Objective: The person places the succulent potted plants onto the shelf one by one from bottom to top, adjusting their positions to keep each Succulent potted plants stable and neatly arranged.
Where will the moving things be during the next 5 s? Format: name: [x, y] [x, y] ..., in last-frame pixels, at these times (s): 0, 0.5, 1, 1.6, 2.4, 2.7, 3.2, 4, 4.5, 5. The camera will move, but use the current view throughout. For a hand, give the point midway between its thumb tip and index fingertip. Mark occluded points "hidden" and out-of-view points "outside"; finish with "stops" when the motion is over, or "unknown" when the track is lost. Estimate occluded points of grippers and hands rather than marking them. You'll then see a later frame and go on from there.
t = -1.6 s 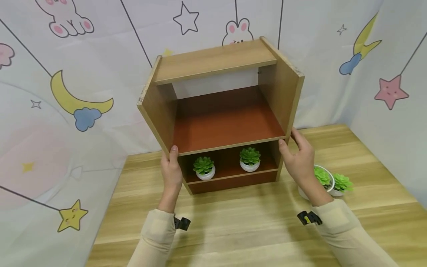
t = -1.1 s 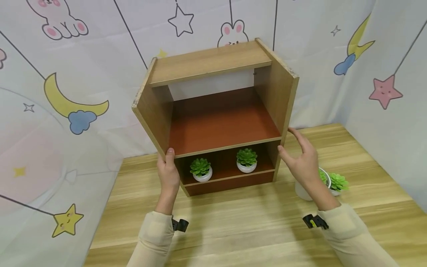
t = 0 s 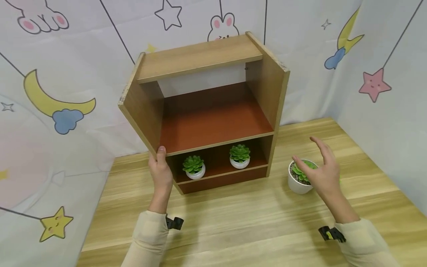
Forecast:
right hand: [296, 147] [311, 150] [329, 156] [333, 165] [332, 173] [328, 177] [323, 178] [319, 177] stops

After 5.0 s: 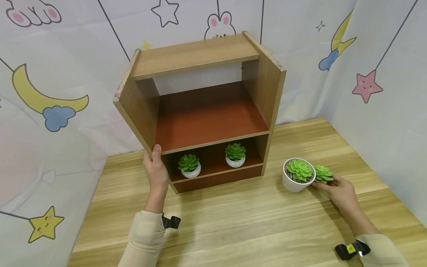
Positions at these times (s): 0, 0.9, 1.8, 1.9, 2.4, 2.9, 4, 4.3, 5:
succulent in small round white pot: [322, 176] [327, 171] [328, 163] [327, 163] [325, 162] [312, 162] [280, 164] [268, 166] [256, 166]
right hand: [312, 174] [317, 171] [317, 163] [317, 163] [314, 162] [302, 163] [272, 164] [262, 166] [250, 166]

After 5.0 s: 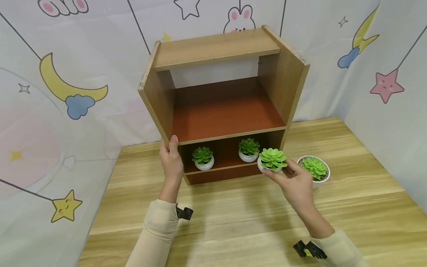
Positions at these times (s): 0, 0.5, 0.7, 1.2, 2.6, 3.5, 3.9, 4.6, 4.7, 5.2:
succulent in small round white pot: [272, 161] [264, 158] [263, 158] [254, 155] [238, 148] [230, 139] [222, 136] [213, 131] [211, 130] [205, 126]
right hand: [264, 162] [258, 159] [257, 159] [248, 156] [230, 149] [223, 140] [214, 137] [207, 132] [206, 132] [199, 128]

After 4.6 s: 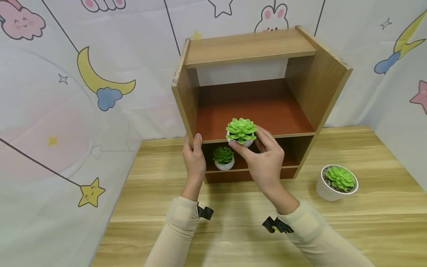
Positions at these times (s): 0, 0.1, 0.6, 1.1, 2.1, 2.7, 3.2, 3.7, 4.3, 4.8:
succulent in small round white pot: [241, 133] [239, 132] [233, 127] [227, 123] [221, 123] stops
right hand: [235, 134] [233, 133] [226, 129] [221, 125] [214, 123] [213, 123] [214, 124] [214, 124] [218, 123] [223, 123]

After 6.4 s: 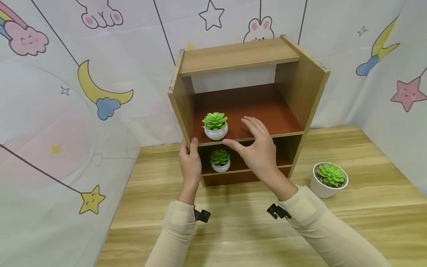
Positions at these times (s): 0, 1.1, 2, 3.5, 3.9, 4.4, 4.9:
right hand: [228, 131] [244, 138] [260, 141] [294, 148] [313, 155] [328, 159] [336, 165]

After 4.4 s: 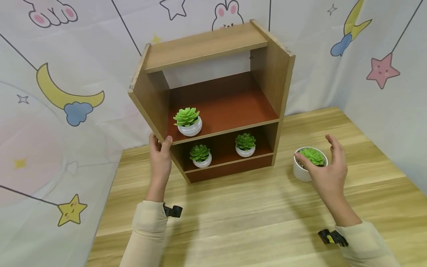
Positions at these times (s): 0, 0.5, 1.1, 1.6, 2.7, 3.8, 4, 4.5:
right hand: [306, 146] [314, 151] [316, 157] [312, 160] [305, 163] [303, 163] stops

